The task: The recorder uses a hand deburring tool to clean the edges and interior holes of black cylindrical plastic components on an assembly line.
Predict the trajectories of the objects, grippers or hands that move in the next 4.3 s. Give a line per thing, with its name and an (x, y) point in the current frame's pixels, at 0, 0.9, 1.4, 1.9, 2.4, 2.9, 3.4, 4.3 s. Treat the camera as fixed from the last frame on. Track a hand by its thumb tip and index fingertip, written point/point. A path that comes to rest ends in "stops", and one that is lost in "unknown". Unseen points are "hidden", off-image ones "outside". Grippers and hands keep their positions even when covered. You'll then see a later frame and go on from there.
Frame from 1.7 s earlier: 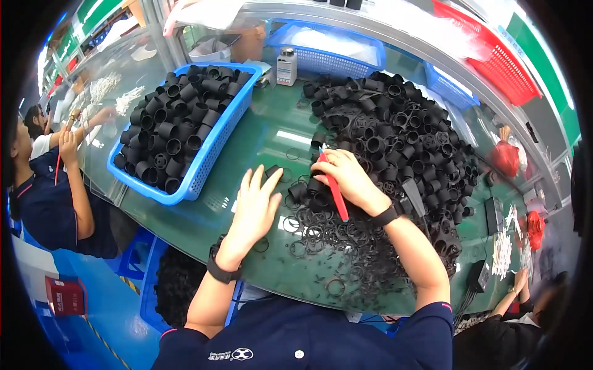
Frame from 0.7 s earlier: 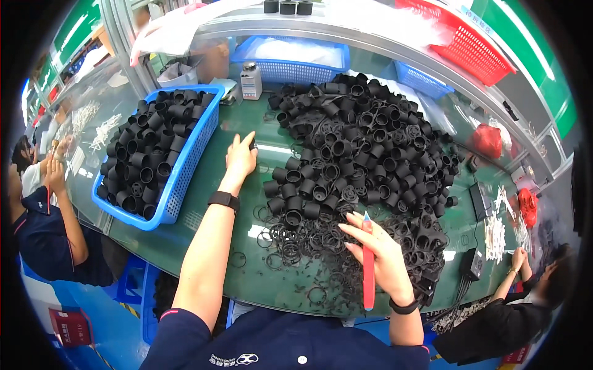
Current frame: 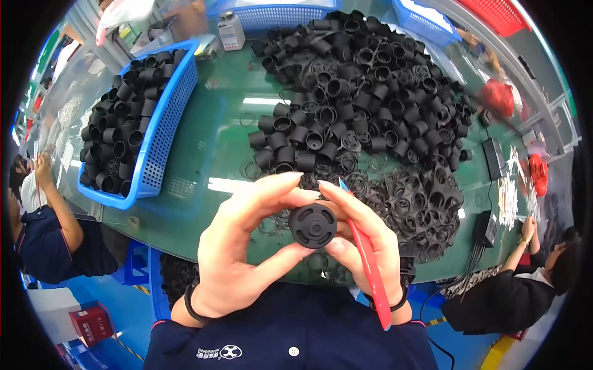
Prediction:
red deburring knife: (369, 259) (362, 253) (359, 251) (371, 251) (368, 287) (350, 305) (409, 269) (401, 292)
black cylindrical plastic cup: (312, 225) (307, 230) (312, 232) (286, 208) (307, 222) (301, 224) (305, 227) (312, 231)
left hand: (306, 251)/(287, 168) (313, 266)/(298, 205) (317, 272)/(294, 212) (262, 213)/(273, 207) (278, 227)/(298, 223) (276, 223)/(292, 218) (273, 207)/(293, 235) (286, 213)/(301, 239)
right hand: (322, 243)/(326, 185) (315, 264)/(322, 199) (315, 264)/(325, 209) (360, 240)/(370, 194) (324, 274)/(337, 254) (310, 270)/(315, 257) (369, 229)/(368, 228) (400, 237)/(390, 226)

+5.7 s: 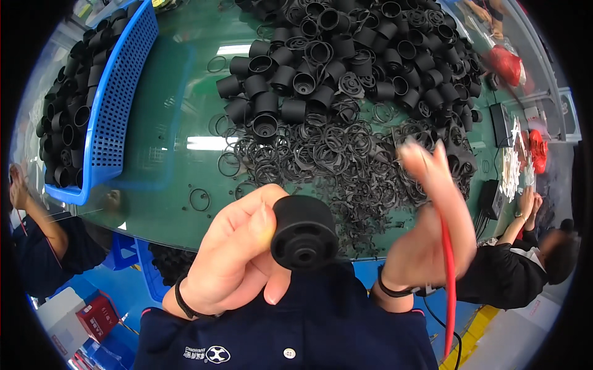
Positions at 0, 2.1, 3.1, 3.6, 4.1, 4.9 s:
red deburring knife: (448, 264) (401, 290) (410, 235) (398, 284) (399, 308) (407, 277)
black cylindrical plastic cup: (304, 232) (302, 217) (283, 225) (302, 217) (298, 225) (305, 212)
left hand: (238, 186)/(290, 220) (283, 237)/(295, 206) (211, 199)/(275, 217) (267, 225)/(298, 195) (281, 237)/(295, 210) (271, 228)/(296, 195)
right hand: (422, 196)/(406, 167) (366, 295)/(347, 243) (376, 183)/(373, 162) (363, 288)/(357, 244) (331, 280)/(339, 256) (386, 303)/(364, 242)

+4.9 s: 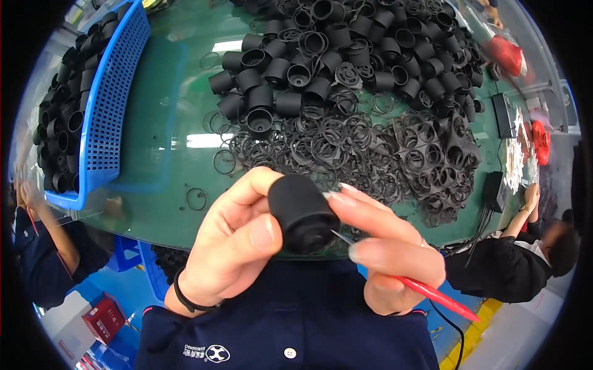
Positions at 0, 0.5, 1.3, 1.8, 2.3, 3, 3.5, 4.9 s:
red deburring knife: (412, 282) (418, 204) (315, 194) (388, 265) (393, 328) (407, 226) (408, 240) (426, 342)
black cylindrical plastic cup: (302, 213) (300, 231) (181, 182) (193, 237) (209, 243) (212, 255) (192, 239) (227, 266)
black cylindrical plastic cup: (259, 121) (259, 121) (229, 122) (174, 229) (186, 242) (225, 263) (178, 232) (170, 243)
left hand: (265, 231)/(293, 193) (237, 230)/(292, 216) (206, 173)/(202, 137) (281, 266)/(236, 177) (294, 285)/(227, 176) (291, 267)/(231, 194) (255, 251)/(232, 224) (211, 199)/(255, 227)
right hand: (389, 310)/(366, 244) (381, 167)/(384, 150) (279, 160)/(269, 144) (365, 292)/(299, 259) (393, 354)/(339, 293) (411, 222)/(349, 183) (356, 231)/(353, 194) (364, 297)/(353, 269)

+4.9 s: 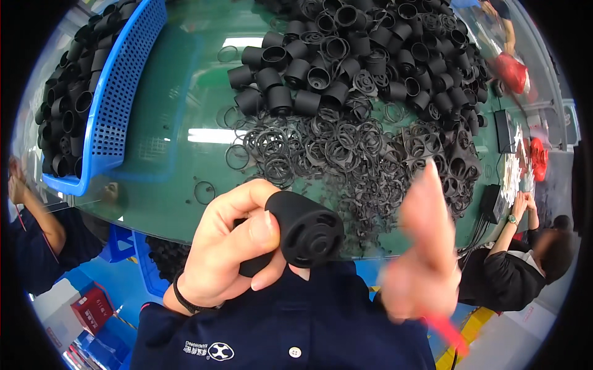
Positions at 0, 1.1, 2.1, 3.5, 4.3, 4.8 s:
red deburring knife: (443, 328) (429, 246) (445, 299) (408, 313) (412, 234) (414, 286)
black cylindrical plastic cup: (252, 262) (259, 257) (267, 273) (266, 264) (261, 255) (265, 262)
black cylindrical plastic cup: (305, 228) (306, 225) (314, 239) (310, 227) (294, 215) (315, 215)
left hand: (247, 193)/(277, 224) (255, 199)/(284, 218) (254, 193)/(299, 228) (277, 221)/(304, 214) (252, 198)/(280, 200) (279, 229)/(306, 196)
right hand: (387, 291)/(378, 264) (385, 191)/(383, 182) (386, 226)/(402, 204) (360, 322)/(351, 263) (353, 203)/(360, 184) (375, 260)/(370, 238)

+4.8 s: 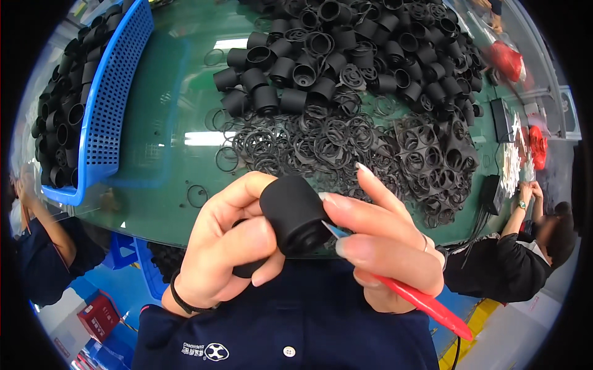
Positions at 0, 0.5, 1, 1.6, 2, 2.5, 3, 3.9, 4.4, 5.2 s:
red deburring knife: (403, 289) (389, 322) (415, 240) (407, 307) (378, 337) (399, 319) (398, 323) (456, 322) (389, 337) (432, 253)
black cylindrical plastic cup: (246, 264) (248, 226) (245, 255) (248, 255) (261, 280) (257, 251) (256, 251) (253, 259) (255, 278) (260, 274)
black cylindrical plastic cup: (296, 215) (292, 221) (277, 214) (301, 223) (318, 243) (304, 226) (302, 232) (302, 239) (309, 242) (314, 238)
left hand: (257, 231)/(288, 195) (271, 229)/(292, 208) (214, 188)/(265, 194) (268, 242)/(291, 208) (286, 239)/(311, 220) (272, 250)/(303, 206) (268, 251)/(304, 218) (244, 246)/(284, 217) (253, 227)/(299, 228) (270, 198)/(315, 214)
right hand: (361, 260)/(354, 238) (327, 254)/(334, 242) (351, 202)/(356, 172) (348, 296)/(352, 257) (349, 268)/(345, 236) (357, 333)/(352, 272) (347, 323)/(348, 266) (417, 286)/(441, 272) (404, 343)/(394, 359) (380, 219)/(381, 192)

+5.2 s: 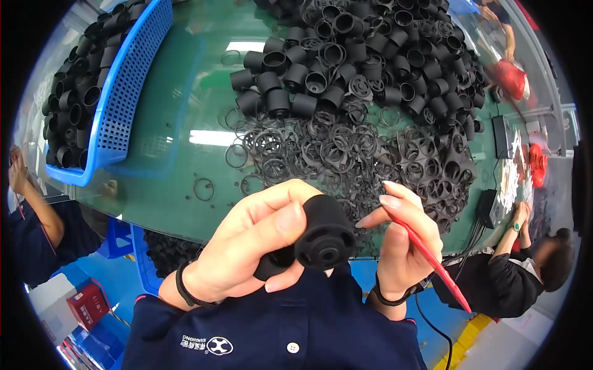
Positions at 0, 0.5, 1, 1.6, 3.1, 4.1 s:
red deburring knife: (428, 256) (417, 228) (413, 229) (410, 224) (397, 231) (455, 220)
black cylindrical plastic cup: (272, 263) (46, 131) hidden hidden hidden hidden
black cylindrical plastic cup: (324, 232) (50, 110) hidden hidden hidden hidden
black cylindrical plastic cup: (249, 103) (249, 103) (249, 103) (249, 103) (274, 144) (306, 218)
left hand: (292, 192)/(325, 213) (54, 105)/(52, 92) (85, 75)/(75, 60) (58, 90)/(45, 91) (276, 169)/(278, 125) (301, 250)/(261, 159)
right hand: (382, 223)/(384, 198) (374, 199)/(367, 185) (368, 200)/(362, 187) (360, 198)/(356, 182) (330, 225)/(315, 205) (424, 192)/(412, 175)

